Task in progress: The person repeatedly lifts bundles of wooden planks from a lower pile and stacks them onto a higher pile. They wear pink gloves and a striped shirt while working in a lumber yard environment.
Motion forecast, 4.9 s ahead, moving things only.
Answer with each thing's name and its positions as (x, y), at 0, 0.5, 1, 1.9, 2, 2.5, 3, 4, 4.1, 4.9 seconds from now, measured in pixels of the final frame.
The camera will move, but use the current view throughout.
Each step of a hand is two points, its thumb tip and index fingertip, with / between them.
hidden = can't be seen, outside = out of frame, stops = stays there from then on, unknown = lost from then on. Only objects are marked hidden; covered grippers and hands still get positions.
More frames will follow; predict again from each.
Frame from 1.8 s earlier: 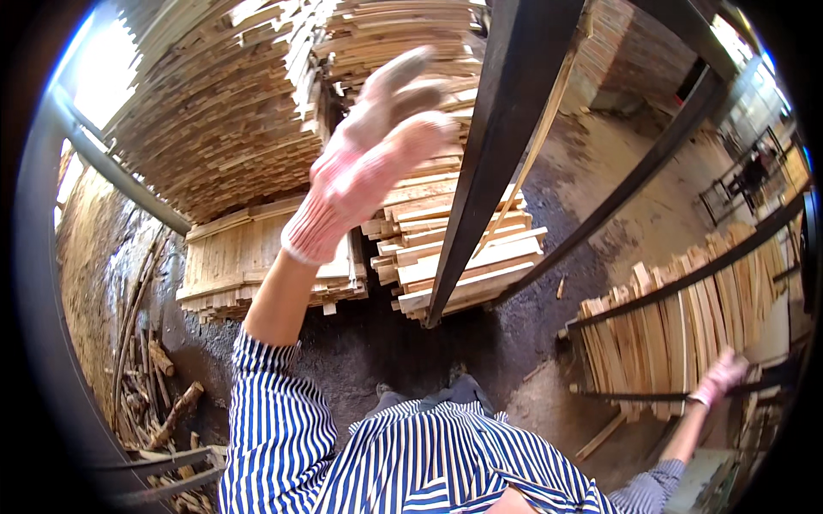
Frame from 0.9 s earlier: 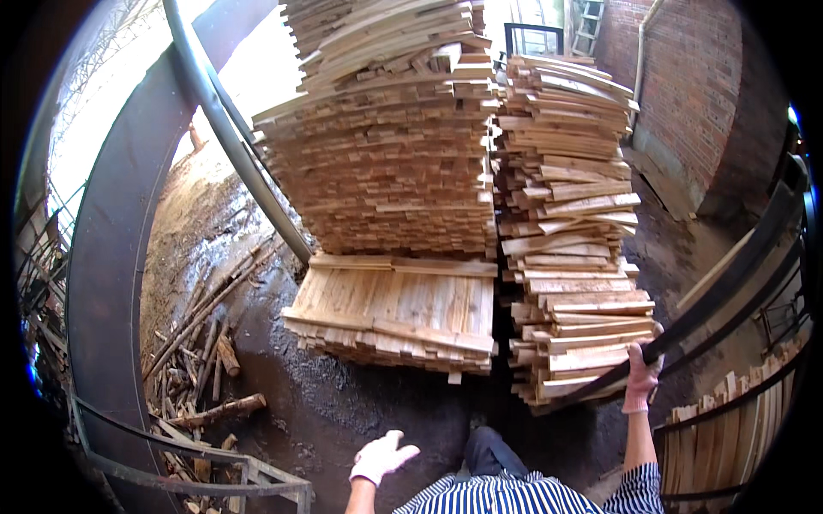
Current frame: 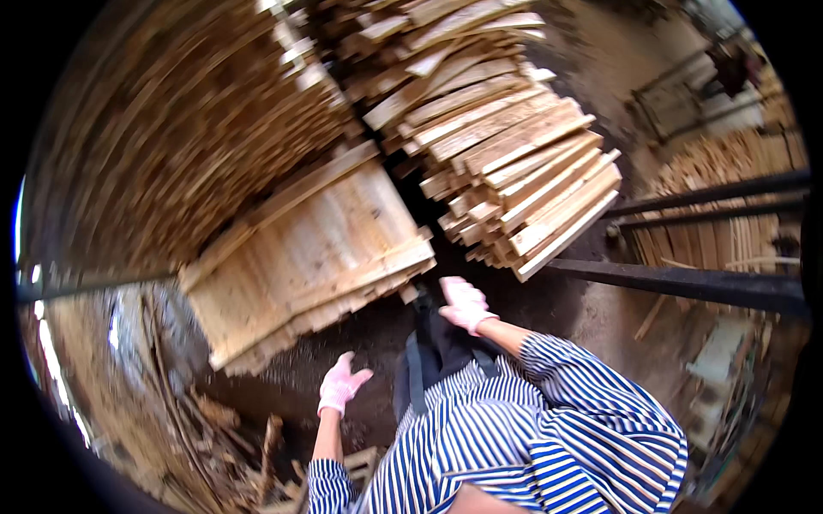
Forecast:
bundle of wooden planks: (561, 212) (561, 212) (561, 212) (579, 209) (576, 203) (581, 204) (582, 193) (531, 236) (531, 236) (261, 195)
left hand: (371, 371)/(350, 351) (335, 315)/(316, 283) (330, 308)/(314, 282) (510, 209)/(517, 232) (516, 205)/(521, 226) (544, 214)/(533, 224) (561, 197)/(550, 204) (517, 240)/(497, 246) (517, 240)/(497, 246) (275, 279)/(262, 229)
right hand: (449, 306)/(452, 285) (392, 261)/(389, 255) (390, 255)/(393, 238) (567, 224)/(574, 252) (567, 220)/(564, 241) (563, 226)/(556, 243) (558, 216)/(548, 218) (520, 268)/(502, 265) (520, 267)/(502, 263) (299, 302)/(309, 236)

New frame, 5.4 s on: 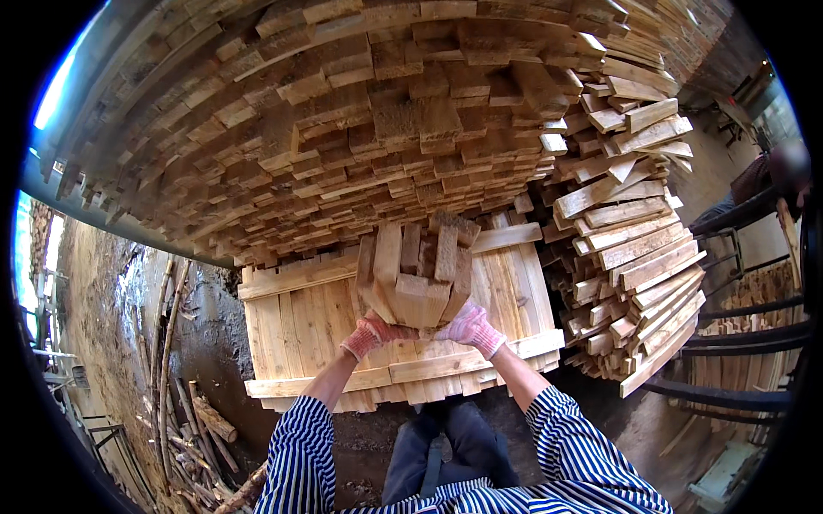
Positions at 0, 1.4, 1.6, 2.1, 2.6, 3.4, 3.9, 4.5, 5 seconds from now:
bundle of wooden planks: (415, 280) (318, 334) (318, 334) (318, 334) (318, 334) (313, 333) (321, 328) (309, 325) (297, 328)
thin wooden slat: (489, 240) (467, 248) (465, 250) (461, 242) (441, 247) (459, 242) stops
thin wooden slat: (298, 276) (311, 271) (321, 272) (323, 276) (307, 281) (248, 281) stops
left hand: (390, 294)/(412, 296) (273, 305)/(265, 276) (269, 299)/(264, 279) (269, 301)/(267, 282) (272, 303)/(268, 281) (299, 328)/(309, 328) (286, 340)/(276, 339) (269, 338)/(259, 333) (260, 328)/(255, 320)
right hand: (426, 342)/(444, 271) (433, 265)/(424, 241) (432, 266)/(422, 246) (431, 255)/(417, 239) (387, 279)/(371, 248) (341, 343)/(359, 322) (375, 321)/(404, 297) (314, 354)/(325, 324) (270, 338)/(282, 316)

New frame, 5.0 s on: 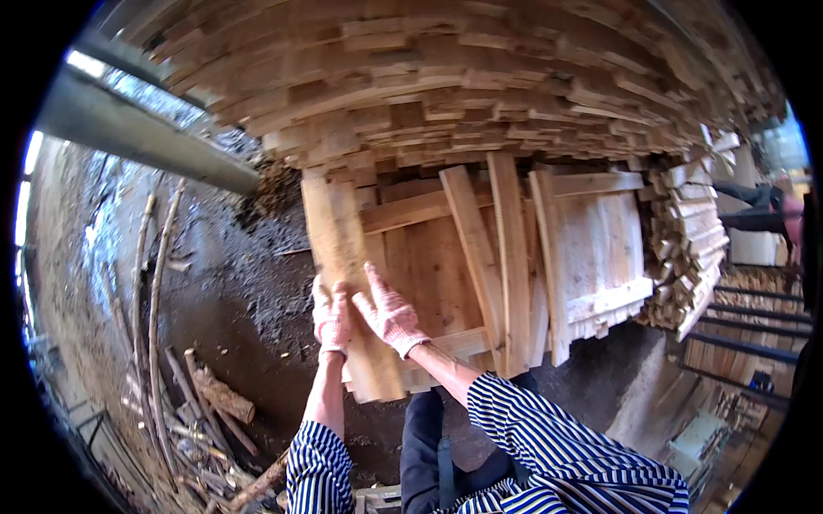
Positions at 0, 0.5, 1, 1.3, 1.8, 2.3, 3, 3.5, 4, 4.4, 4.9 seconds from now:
bundle of wooden planks: (424, 280) (428, 280) (391, 288) (359, 296) (382, 293) (383, 285) (389, 277) stops
bundle of wooden planks: hidden hidden hidden hidden hidden hidden (693, 254) (693, 254) (694, 255) (690, 260) (684, 273)
left hand: (341, 285)/(323, 274) (333, 285)/(317, 276) (332, 287)/(314, 276) (328, 287)/(312, 280) (327, 285)/(312, 278) (325, 283)/(316, 280) (413, 281)/(369, 265) (674, 243)/(656, 258) (697, 268)/(685, 275) (696, 275)/(683, 272) (682, 289)/(668, 292)
right hand: (363, 299)/(378, 264) (488, 275)/(510, 243) (404, 295)/(419, 262) (458, 274)/(483, 241) (523, 246)/(549, 220) (385, 276)/(406, 244) (645, 305)/(655, 305) (699, 260)/(698, 276) (704, 272)/(692, 279) (692, 264)/(689, 281) (685, 282)/(677, 298)

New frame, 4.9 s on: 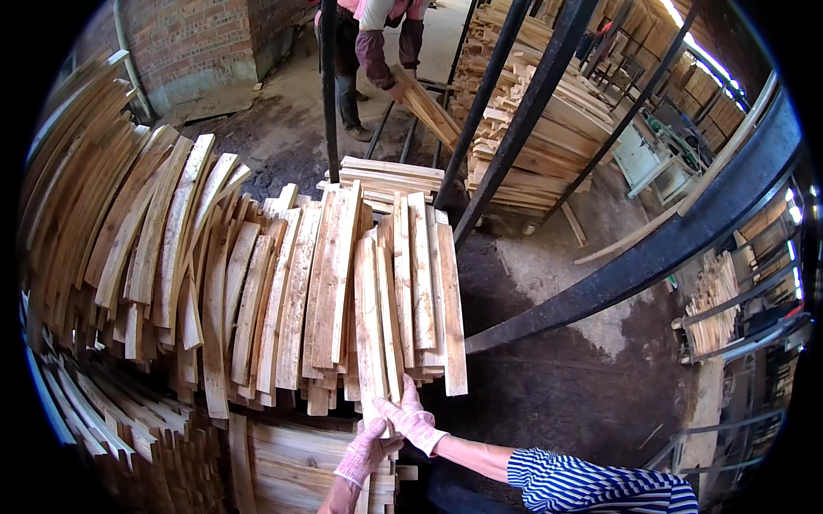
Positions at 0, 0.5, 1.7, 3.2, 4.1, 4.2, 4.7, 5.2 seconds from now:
bundle of wooden planks: (377, 334) (373, 355) (216, 438) outside outside outside outside outside
left hand: (376, 417)/(384, 408) (375, 440)/(378, 424) outside/(256, 502) outside outside outside outside outside
right hand: (370, 399)/(404, 374) (386, 408)/(392, 402) outside/(247, 464) outside outside outside outside outside

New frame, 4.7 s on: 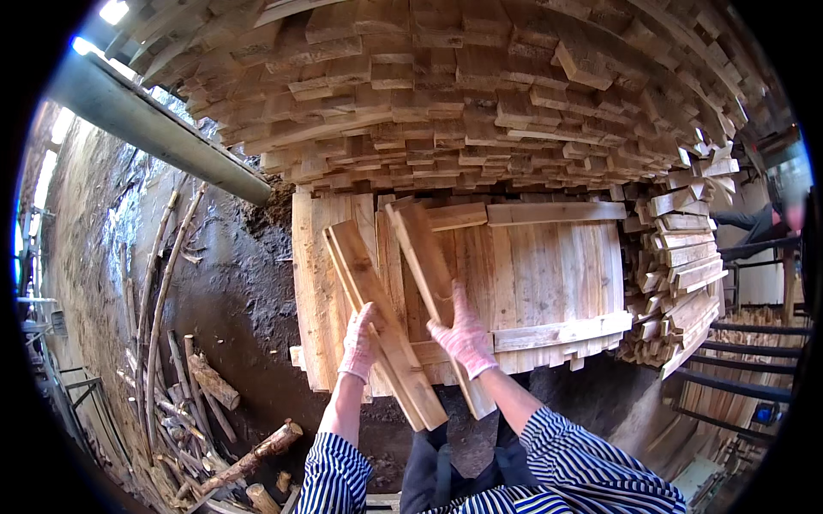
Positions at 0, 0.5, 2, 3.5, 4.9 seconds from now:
bundle of wooden planks: (392, 321) (375, 330) (396, 300) hidden (385, 285)
bundle of wooden planks: (689, 267) (689, 267) (689, 267) (694, 275) (611, 244)
left hand: (364, 310)/(366, 304) (360, 304)/(366, 302) (312, 276)/(287, 264) (676, 293)/(668, 288) (627, 285)/(614, 252)
right hand: (422, 323)/(453, 281) (397, 303)/(421, 272) (413, 299)/(431, 276) (671, 289)/(662, 304) (589, 293)/(599, 261)

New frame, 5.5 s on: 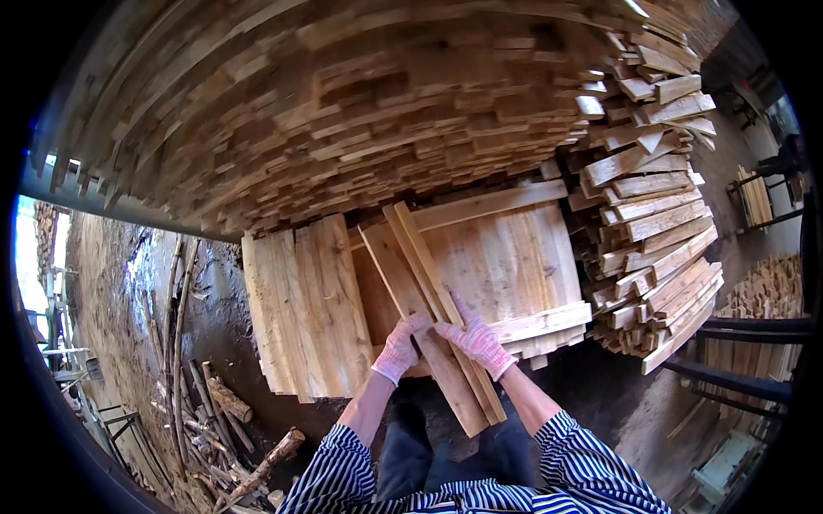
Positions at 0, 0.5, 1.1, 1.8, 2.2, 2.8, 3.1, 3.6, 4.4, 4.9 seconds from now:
bundle of wooden planks: (431, 319) (349, 331) (404, 301) (364, 297) stops
bundle of wooden planks: (675, 285) (675, 285) (675, 285) (675, 285) (675, 285) (685, 292) (686, 301) (635, 321) (507, 197) (422, 305)
left hand: (418, 318)/(428, 311) (339, 317)/(345, 314) (385, 323)/(354, 287) (353, 327)/(331, 287) (540, 318)/(536, 284) (617, 335)/(612, 315) (622, 332)/(612, 319) (638, 289)/(644, 307) (513, 241)/(517, 231) (388, 300)/(403, 297)
right hand: (438, 328)/(452, 288) (375, 303)/(393, 274) (395, 310)/(424, 280) (468, 313)/(494, 294) (665, 303)/(684, 328) (657, 297)/(678, 317) (668, 313)/(676, 333) (619, 411)/(615, 364) (523, 291)/(546, 241) (450, 325)/(469, 289)

